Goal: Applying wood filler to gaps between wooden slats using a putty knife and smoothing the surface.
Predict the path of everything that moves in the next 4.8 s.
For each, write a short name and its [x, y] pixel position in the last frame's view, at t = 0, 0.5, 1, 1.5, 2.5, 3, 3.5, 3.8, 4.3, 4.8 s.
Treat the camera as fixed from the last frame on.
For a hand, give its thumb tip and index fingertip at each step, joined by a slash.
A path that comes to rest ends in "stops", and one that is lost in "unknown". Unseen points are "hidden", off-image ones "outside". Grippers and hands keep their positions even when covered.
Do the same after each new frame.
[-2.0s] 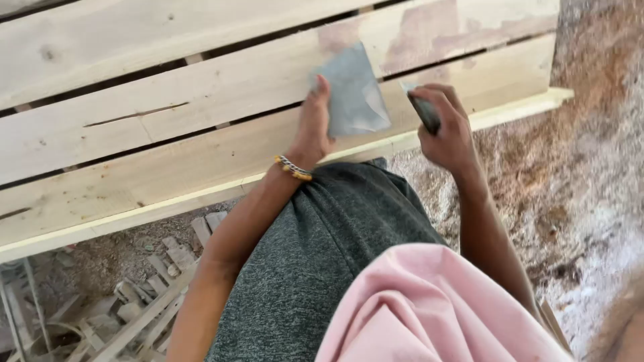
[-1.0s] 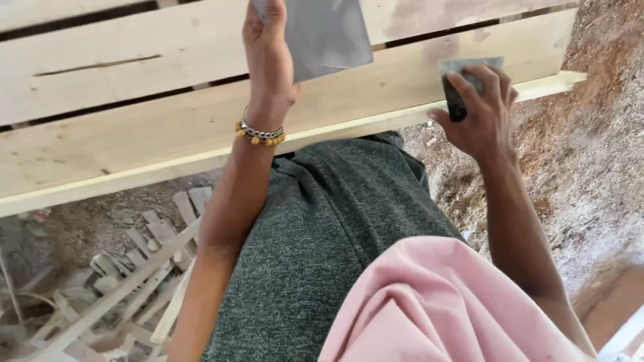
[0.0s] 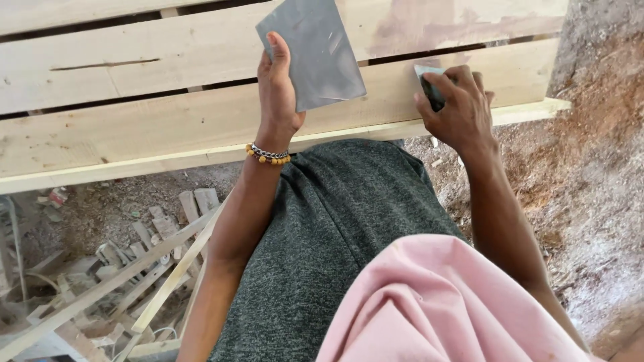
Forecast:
large grey metal scraper blade: [316, 52] [342, 81] [301, 51] [330, 22] [344, 83] [337, 133] [251, 97] [125, 28] [11, 16] [31, 16]
small dark putty scraper with shiny edge: [431, 84] [375, 107] [422, 91] [366, 85] [383, 116] [385, 86] [290, 59] [229, 76] outside outside
left hand: [271, 37]/[298, 25] [304, 66]/[338, 65] [258, 70]/[280, 38] [310, 86]/[336, 72] [317, 77]/[348, 87] [308, 106]/[330, 95] [226, 71]/[228, 53] [91, 22]/[104, 18] outside outside/[33, 52]
right hand: [419, 100]/[428, 82] [361, 142]/[363, 99] [417, 92]/[414, 78] [368, 103]/[353, 85] [381, 111]/[374, 102] [389, 70]/[381, 51] [298, 73]/[278, 63] [231, 96]/[212, 86] outside outside

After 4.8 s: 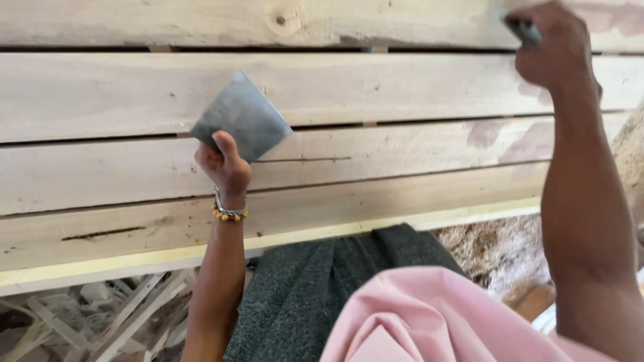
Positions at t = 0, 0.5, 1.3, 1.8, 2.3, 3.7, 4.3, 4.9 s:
large grey metal scraper blade: [243, 117] [250, 124] [245, 131] [241, 119] [294, 87] [147, 49] [294, 88] [317, 91]
small dark putty scraper with shiny edge: [521, 28] [522, 8] [470, 8] [416, 36] [337, 111] [375, 25] [331, 92] [357, 99]
left hand: [218, 133]/[229, 146] [225, 139]/[235, 154] [223, 137]/[234, 144] [212, 134]/[228, 152] [267, 97]/[287, 89] [105, 51]/[135, 65] [256, 78]/[281, 71] [301, 89]/[305, 84]
right hand: [541, 48]/[530, 27] [528, 29]/[510, 8] [467, 28]/[448, 7] [415, 48]/[400, 31] [332, 133]/[334, 87] [396, 41]/[375, 10] [336, 101]/[340, 60] [373, 119]/[344, 90]

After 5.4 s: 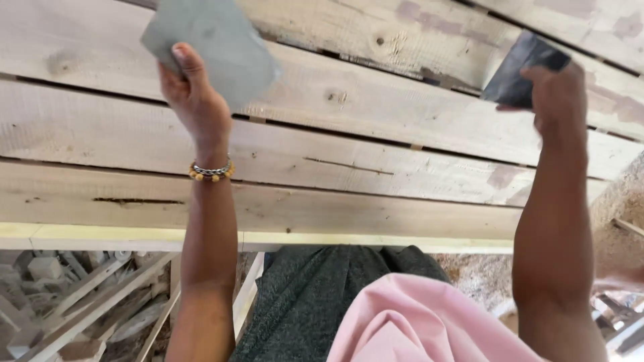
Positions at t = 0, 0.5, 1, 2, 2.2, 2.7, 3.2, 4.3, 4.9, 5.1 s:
large grey metal scraper blade: [213, 50] [207, 52] [206, 51] [387, 122] [404, 111] [329, 78] [334, 95] [366, 158] [333, 101] [239, 67]
small dark putty scraper with shiny edge: [523, 72] [425, 28] [540, 74] [437, 151] [451, 134] [477, 100] [465, 78] [420, 172] [380, 160] [427, 88]
left hand: [177, 48]/[195, 56] [179, 70]/[189, 64] [176, 66]/[188, 62] [356, 112]/[369, 108] [380, 110]/[383, 110] [299, 68]/[304, 84] [282, 92]/[310, 77] [354, 133]/[362, 131] [310, 88]/[313, 89] [182, 43]/[185, 39]
right hand: [524, 66]/[524, 57] [432, 42]/[430, 28] [552, 82]/[550, 67] [428, 168]/[443, 135] [445, 179]/[451, 148] [482, 120]/[472, 94] [470, 97]/[465, 72] [434, 149]/[436, 141] [385, 168]/[366, 152] [422, 97]/[412, 72]

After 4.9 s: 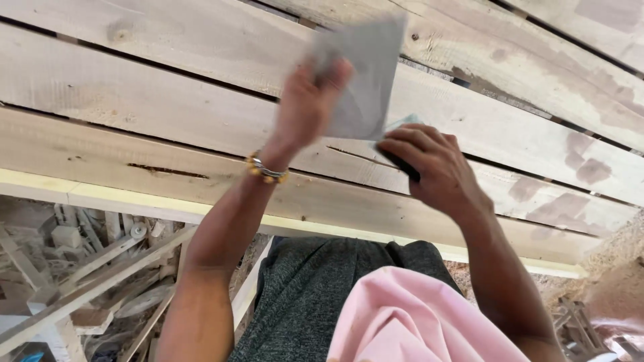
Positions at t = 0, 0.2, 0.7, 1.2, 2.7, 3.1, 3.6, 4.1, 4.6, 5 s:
large grey metal scraper blade: [358, 78] [272, 39] [261, 33] [255, 31] [337, 118] [311, 179] [349, 204] [355, 206] [411, 189] [408, 221]
small dark putty scraper with shiny edge: [399, 145] [452, 76] [405, 70] [432, 56] [451, 106] outside [463, 76] [458, 137] [453, 203] [418, 153]
left hand: [338, 63]/[340, 66] [222, 9]/[225, 8] [223, 15]/[229, 19] [223, 17]/[230, 17] [315, 118]/[326, 110] [297, 186]/[304, 174] [339, 212]/[344, 204] [348, 214]/[354, 208] [380, 196]/[398, 181] [391, 235]/[395, 219]
right hand: [403, 154]/[386, 135] [447, 85]/[438, 59] [414, 89]/[406, 60] [445, 77]/[430, 53] [476, 112]/[429, 104] [476, 8]/[476, 3] [483, 70]/[440, 74] unknown

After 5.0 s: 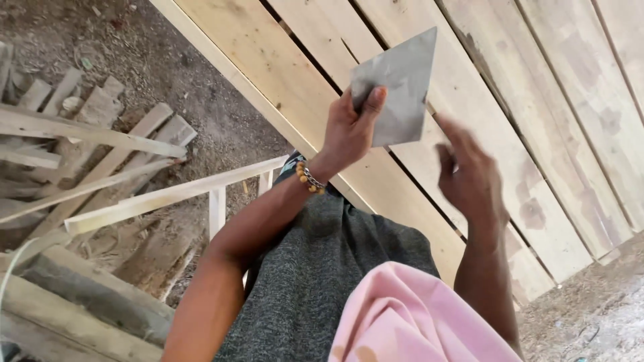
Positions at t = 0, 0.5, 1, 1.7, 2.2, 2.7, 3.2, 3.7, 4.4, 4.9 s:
large grey metal scraper blade: [396, 88] outside outside outside outside outside outside outside hidden hidden
small dark putty scraper with shiny edge: [427, 45] outside outside outside outside outside outside outside hidden hidden
left hand: [377, 89]/[381, 94] outside outside outside outside outside outside unknown
right hand: [438, 146]/[440, 115] outside outside outside outside outside outside outside outside outside

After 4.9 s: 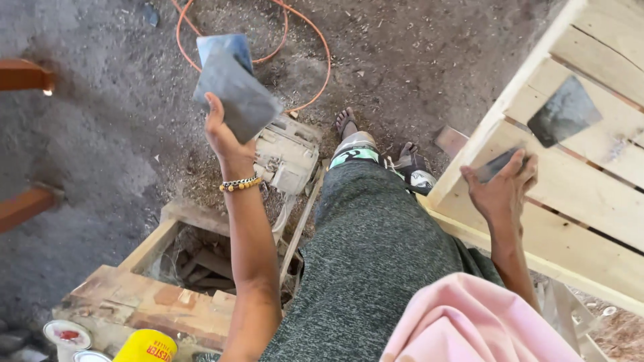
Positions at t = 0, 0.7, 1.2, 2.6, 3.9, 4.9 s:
large grey metal scraper blade: [238, 97] [229, 78] [261, 63] [272, 117] [117, 133] [263, 89]
small dark putty scraper with shiny edge: [225, 54] [219, 37] [262, 19] [276, 77] [111, 76] [352, 79]
dark metal scraper blade: [497, 165] [543, 172] [485, 143] hidden hidden hidden
mottled grey metal scraper blade: [563, 111] [563, 111] [532, 113] hidden hidden hidden
left hand: [207, 95]/[225, 84] [200, 70]/[213, 65] [239, 44]/[251, 38] [249, 105]/[262, 96] [83, 101]/[107, 90] [209, 91]/[240, 67]
right hand: [461, 170]/[525, 149] [544, 159]/[563, 162] [499, 128]/[538, 104] outside [558, 169]/[583, 160] [363, 101]/[387, 66]

